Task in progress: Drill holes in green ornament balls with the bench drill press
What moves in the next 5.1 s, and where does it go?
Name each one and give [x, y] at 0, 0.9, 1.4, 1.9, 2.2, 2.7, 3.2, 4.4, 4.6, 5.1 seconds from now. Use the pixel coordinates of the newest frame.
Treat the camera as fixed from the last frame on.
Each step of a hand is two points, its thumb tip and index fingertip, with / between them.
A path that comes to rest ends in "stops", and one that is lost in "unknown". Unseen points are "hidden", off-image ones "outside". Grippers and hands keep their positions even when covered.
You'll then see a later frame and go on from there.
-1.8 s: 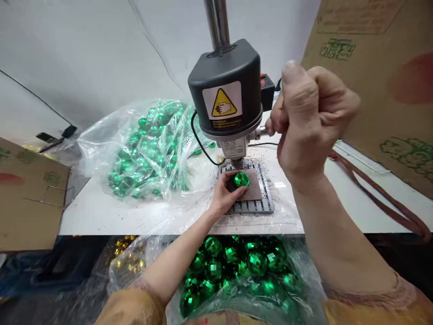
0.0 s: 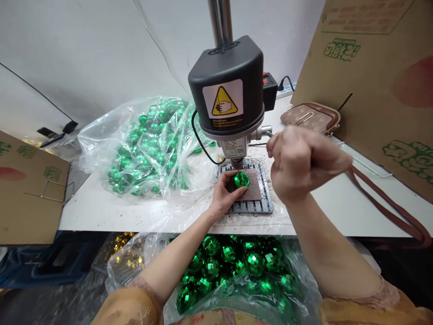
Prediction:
green faceted ornament ball: hidden hidden hidden hidden [222, 179] [236, 177] [241, 180] [240, 181] [238, 181] [209, 212]
drill press lever with red knob: [286, 147] [281, 127] [278, 122] [282, 122] [284, 122] [287, 122] [286, 128] [284, 127] [285, 111] [284, 116]
left hand: [249, 185]/[238, 173] [216, 218]/[224, 213] [205, 144]/[205, 148] unknown
right hand: [282, 128]/[292, 165] [295, 85]/[294, 131] [289, 85]/[295, 137] [292, 86]/[301, 137] [295, 82]/[301, 137] [303, 82]/[293, 135] [291, 97]/[297, 146] [288, 93]/[293, 145] [285, 64]/[289, 117] [293, 57]/[296, 112]

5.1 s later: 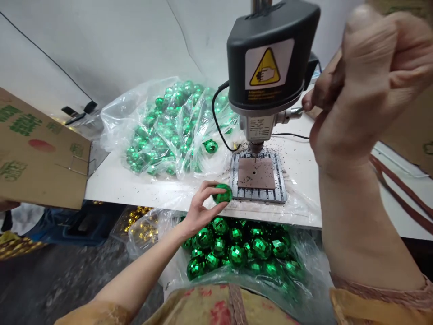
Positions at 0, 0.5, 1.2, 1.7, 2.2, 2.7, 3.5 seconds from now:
green faceted ornament ball: [223, 194] [190, 236] hidden hidden hidden hidden hidden
green faceted ornament ball: [211, 146] [211, 146] [213, 146] [238, 166] [250, 162] [253, 164] [256, 168]
drill press lever with red knob: [329, 88] [320, 97] [325, 86] [329, 84] [333, 84] stops
left hand: [226, 203]/[225, 193] [193, 244]/[196, 228] [220, 147]/[218, 143] [238, 165]/[232, 157] [252, 166]/[245, 152] [254, 167]/[250, 156] [260, 177]/[253, 161]
right hand: [358, 12]/[345, 82] [359, 21]/[339, 102] [359, 20]/[345, 86] [366, 15]/[343, 87] [360, 17]/[345, 89] [360, 19]/[348, 91] [360, 21]/[346, 94]

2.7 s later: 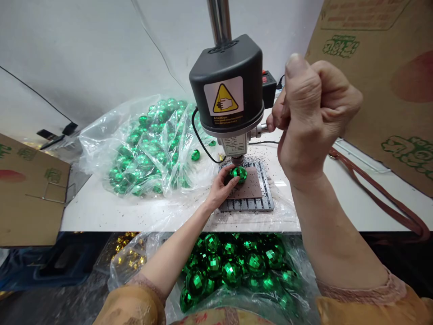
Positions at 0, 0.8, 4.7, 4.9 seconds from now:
drill press lever with red knob: [286, 108] [285, 110] [296, 102] [295, 103]
left hand: [240, 178]/[236, 166] [247, 187]/[239, 172] unknown
right hand: [293, 60]/[298, 115] [293, 62]/[297, 117] [288, 47]/[285, 117] [289, 47]/[287, 117]

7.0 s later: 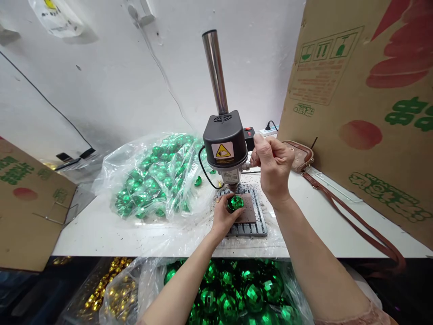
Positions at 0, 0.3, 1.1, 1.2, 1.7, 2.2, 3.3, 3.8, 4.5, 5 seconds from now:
green faceted ornament ball: [235, 204] [236, 204] [224, 215] [220, 219] [211, 227] [199, 238] [183, 286] [182, 287] stops
drill press lever with red knob: [262, 158] [263, 156] [261, 142] [262, 142] [265, 141] [266, 141] hidden hidden [261, 147] [261, 147]
left hand: [243, 208]/[234, 195] [243, 208]/[234, 195] [234, 221]/[223, 207] [232, 227]/[220, 213] [204, 218]/[217, 219] [196, 226]/[205, 224] [193, 290]/[184, 272] [191, 294]/[180, 277] stops
right hand: [257, 135]/[260, 162] [256, 134]/[260, 161] [249, 110]/[255, 134] [250, 109]/[255, 134] [253, 115]/[254, 134] [255, 113]/[254, 133] unknown

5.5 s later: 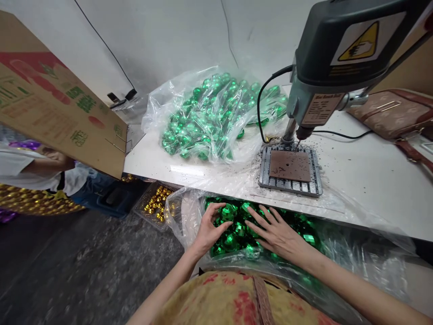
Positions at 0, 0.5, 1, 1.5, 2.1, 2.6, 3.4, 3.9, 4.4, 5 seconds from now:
green faceted ornament ball: [227, 214] [238, 220] [253, 224] [256, 221] [260, 222] [260, 219] [284, 151] [286, 154] [292, 156] [292, 157]
left hand: [231, 221]/[226, 206] [244, 231]/[234, 213] [258, 236]/[252, 216] [252, 212]/[256, 214] [265, 235]/[258, 209] [266, 225]/[256, 206] [289, 150]/[278, 144] [293, 158]/[283, 146] [301, 164]/[290, 150] [302, 163]/[289, 150]
right hand: [258, 237]/[245, 222] [260, 232]/[254, 216] [258, 231]/[253, 216] [264, 222]/[256, 206] [266, 235]/[269, 211] [264, 232]/[270, 208] [365, 192]/[364, 185] [352, 199]/[348, 195] [346, 196]/[341, 192] [335, 189]/[329, 186]

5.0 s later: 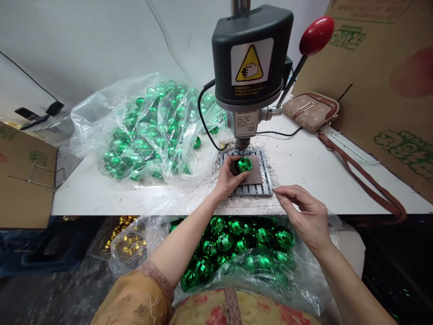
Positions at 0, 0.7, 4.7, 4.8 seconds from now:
left hand: [252, 171]/[241, 159] [251, 171]/[242, 159] [207, 255]/[209, 236] [207, 257]/[209, 239]
right hand: [279, 195]/[274, 193] [392, 18]/outside [233, 228]/[218, 221] [229, 239]/[213, 231]

